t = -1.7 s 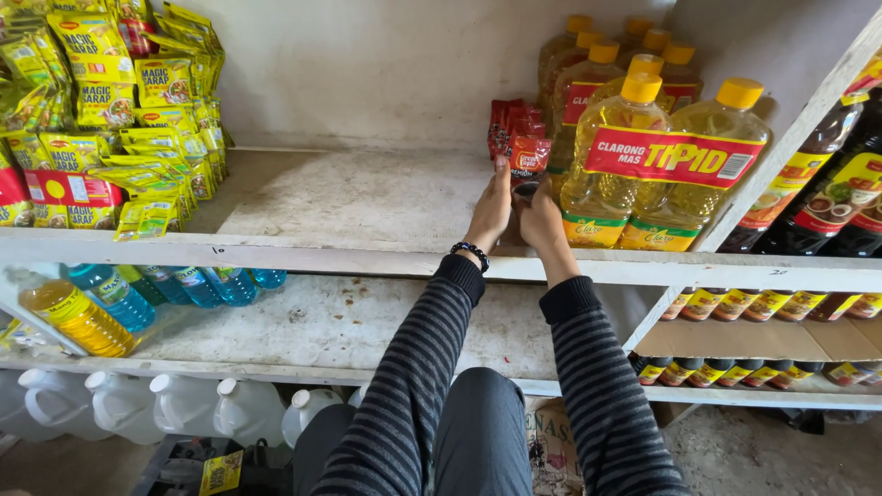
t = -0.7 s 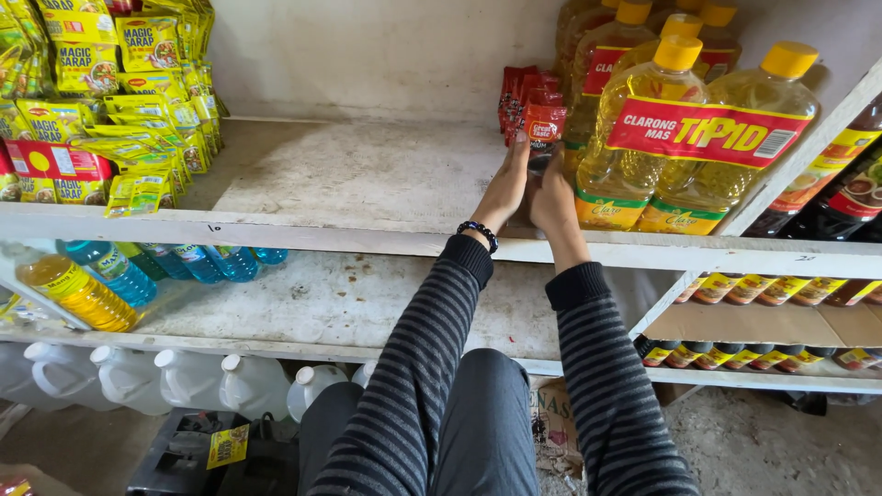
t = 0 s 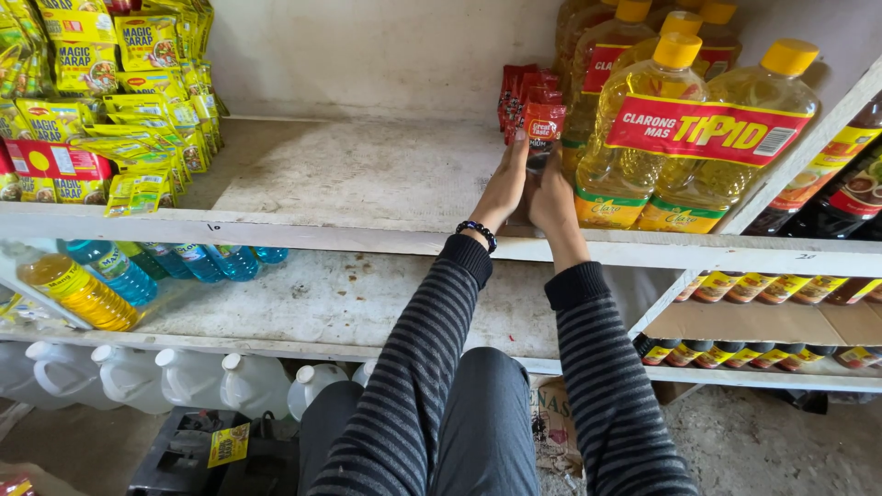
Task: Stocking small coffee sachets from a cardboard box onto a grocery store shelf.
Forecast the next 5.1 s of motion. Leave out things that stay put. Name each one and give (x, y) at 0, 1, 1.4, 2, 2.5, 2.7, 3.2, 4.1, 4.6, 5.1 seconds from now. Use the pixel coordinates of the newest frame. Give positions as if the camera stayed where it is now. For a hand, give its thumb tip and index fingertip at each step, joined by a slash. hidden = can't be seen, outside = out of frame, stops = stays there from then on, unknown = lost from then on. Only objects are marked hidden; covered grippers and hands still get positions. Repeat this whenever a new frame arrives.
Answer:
red Great Taste coffee sachet: (543, 135) (540, 135) (539, 137) (537, 141) (519, 145) (519, 145) (519, 145) (519, 145) hidden hidden
left hand: (522, 138)/(518, 135) (519, 138)/(512, 137) (517, 137)/(513, 137) (509, 135)/(504, 131) (500, 176)/(478, 142) (451, 237)/(429, 202) (351, 420)/(328, 393) outside outside outside
right hand: (541, 180)/(558, 138) (535, 179)/(558, 140) (534, 179)/(561, 140) (530, 176)/(560, 140) (520, 175)/(534, 145) (499, 199)/(500, 179) (388, 393)/(384, 375) outside outside outside

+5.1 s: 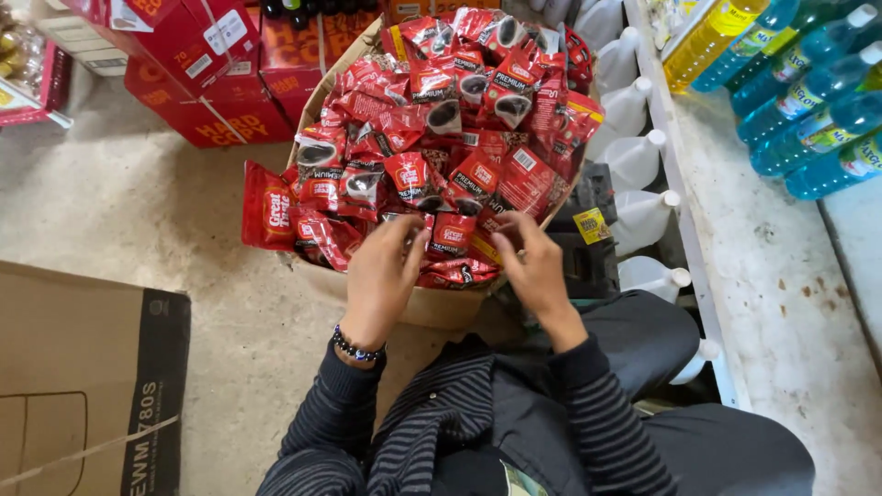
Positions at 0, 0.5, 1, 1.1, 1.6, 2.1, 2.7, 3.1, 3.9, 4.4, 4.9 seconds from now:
red Great Taste coffee sachet: (459, 273) (465, 261) (532, 250) (546, 252) (565, 275) (610, 269) (648, 341) (663, 348) (675, 343) (687, 340) (746, 360)
left hand: (427, 235)/(419, 224) (439, 260)/(432, 252) (519, 224)/(513, 196) (533, 225)/(538, 192) (549, 220)/(588, 209) (582, 275)/(576, 262) (622, 346)/(616, 332) (644, 363)/(636, 329) (685, 365)/(686, 317) (693, 357)/(692, 315) (753, 353)/(755, 315)
right hand: (497, 235)/(502, 218) (468, 285)/(473, 243) (541, 273)/(562, 247) (561, 272)/(576, 254) (595, 268)/(589, 265) (647, 277)/(652, 263) (705, 319)/(699, 319) (716, 324)/(717, 332) (729, 352)/(716, 350) (728, 357)/(720, 359) (795, 386)/(772, 381)

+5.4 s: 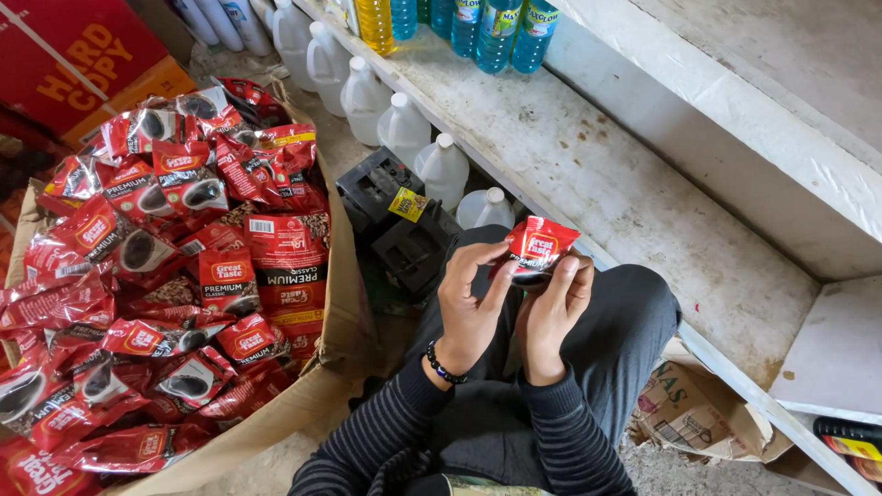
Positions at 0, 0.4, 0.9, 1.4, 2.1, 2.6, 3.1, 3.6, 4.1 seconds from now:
red Great Taste coffee sachet: (537, 252) (532, 253) (530, 260) (523, 270) (518, 275) (520, 277) (522, 279) (556, 274) (622, 283)
left hand: (512, 265)/(501, 244) (516, 257)/(505, 249) (511, 260)/(500, 260) (506, 265)/(494, 241) (495, 262)/(511, 254) (498, 264)/(512, 257) (503, 266)/(516, 259) (540, 257)/(544, 252) (614, 273)/(611, 261)
right hand: (574, 261)/(558, 261) (567, 263)/(556, 262) (563, 264)/(553, 268) (567, 266)/(548, 249) (554, 263)/(539, 265) (552, 264)/(540, 277) (554, 269)/(543, 283) (597, 274)/(574, 265) (621, 295)/(627, 279)

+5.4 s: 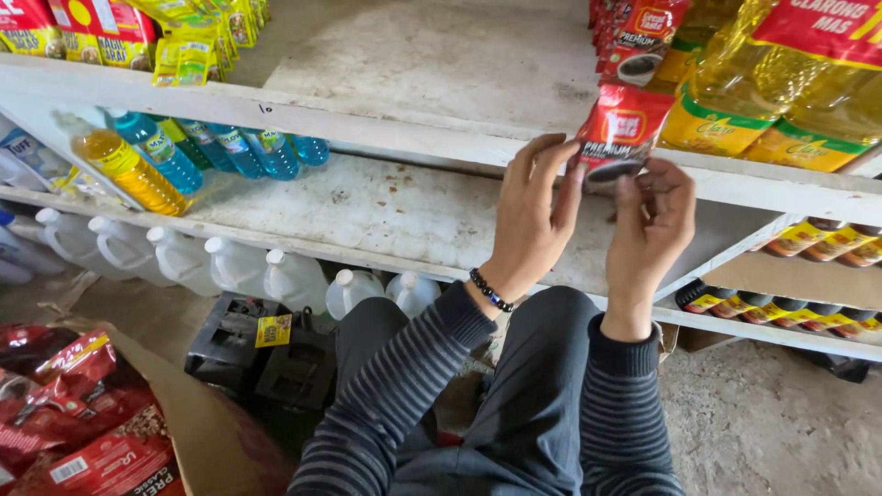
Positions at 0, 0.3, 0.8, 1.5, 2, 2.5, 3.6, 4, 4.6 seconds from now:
red Great Taste coffee sachet: (619, 138) (662, 63) (672, 44) (649, 40) (644, 32) (644, 40) (655, 40) (651, 41) (643, 40)
left hand: (579, 171)/(570, 140) (631, 110)/(612, 70) (650, 48)/(638, 79) (637, 48)/(606, 40) (635, 39)/(615, 43) (628, 50)/(603, 48) (640, 61)/(613, 48) (638, 61)/(609, 50) (632, 57)/(602, 49)
right hand: (626, 179)/(644, 163) (656, 129)/(685, 93) (645, 107)/(706, 50) (641, 101)/(672, 66) (639, 96)/(671, 58) (641, 92)/(681, 53) (635, 96)/(695, 57) (631, 92)/(694, 53) (627, 94)/(686, 53)

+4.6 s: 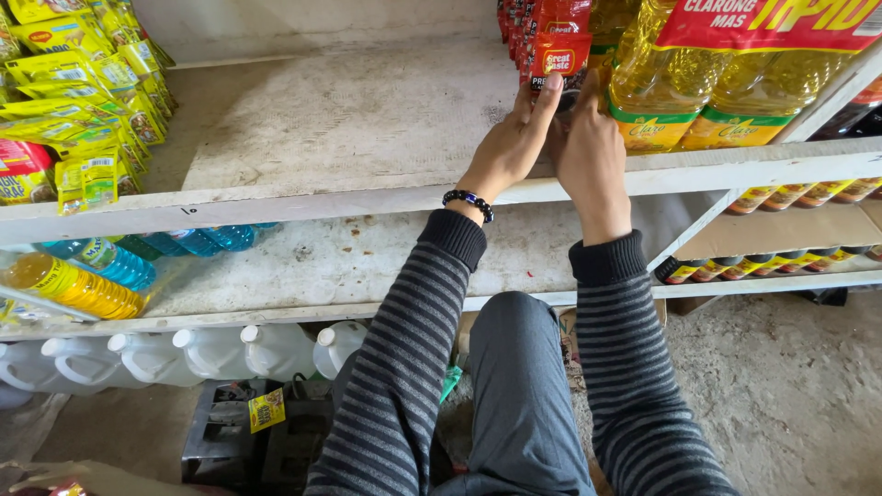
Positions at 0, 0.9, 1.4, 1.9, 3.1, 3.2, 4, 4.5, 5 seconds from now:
red Great Taste coffee sachet: (558, 69) (532, 87) hidden hidden hidden hidden hidden hidden hidden
red Great Taste coffee sachet: hidden hidden outside outside outside outside outside (309, 328) (365, 315)
left hand: (552, 90)/(521, 76) (523, 169)/(490, 109) (389, 404)/(358, 379) outside outside outside outside (288, 354)/(280, 335) (336, 326)/(340, 312)
right hand: (556, 116)/(602, 68) (542, 182)/(548, 148) (411, 371)/(406, 359) (313, 492)/(315, 485) outside outside outside (317, 314)/(333, 316) (377, 294)/(382, 297)

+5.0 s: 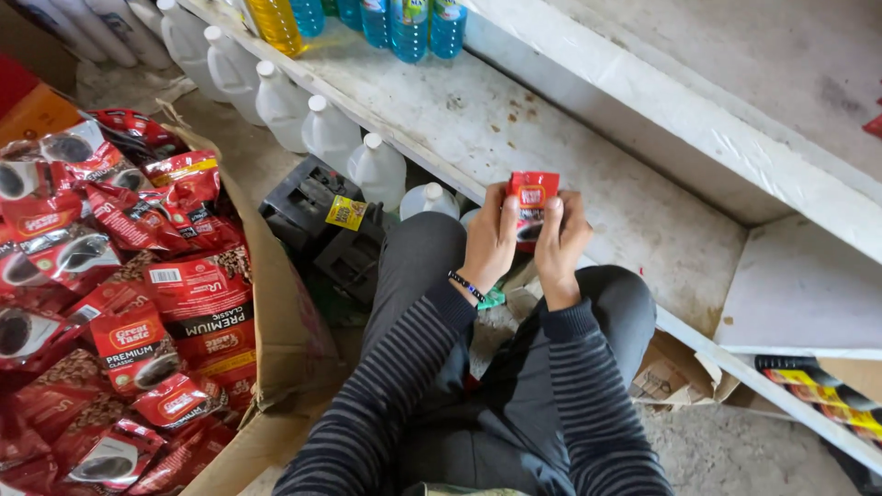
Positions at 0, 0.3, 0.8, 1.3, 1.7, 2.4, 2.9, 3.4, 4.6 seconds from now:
red Great Taste coffee sachet: (532, 207) (523, 205) (518, 208) (519, 211) (518, 211) (504, 198) (538, 193) (551, 221) (552, 227)
left hand: (513, 198)/(514, 188) (506, 192)/(511, 186) (501, 193)/(507, 198) (504, 194)/(510, 200) (503, 195)/(510, 201) (497, 188)/(496, 192) (531, 213)/(512, 192) (541, 232)/(528, 222) (539, 237)/(532, 230)
right hand: (557, 196)/(553, 202) (548, 190)/(539, 190) (537, 192)/(529, 190) (538, 194)/(531, 193) (536, 195)/(529, 197) (529, 206)/(530, 209) (563, 199)/(547, 198) (576, 197)/(563, 197) (575, 196)/(572, 196)

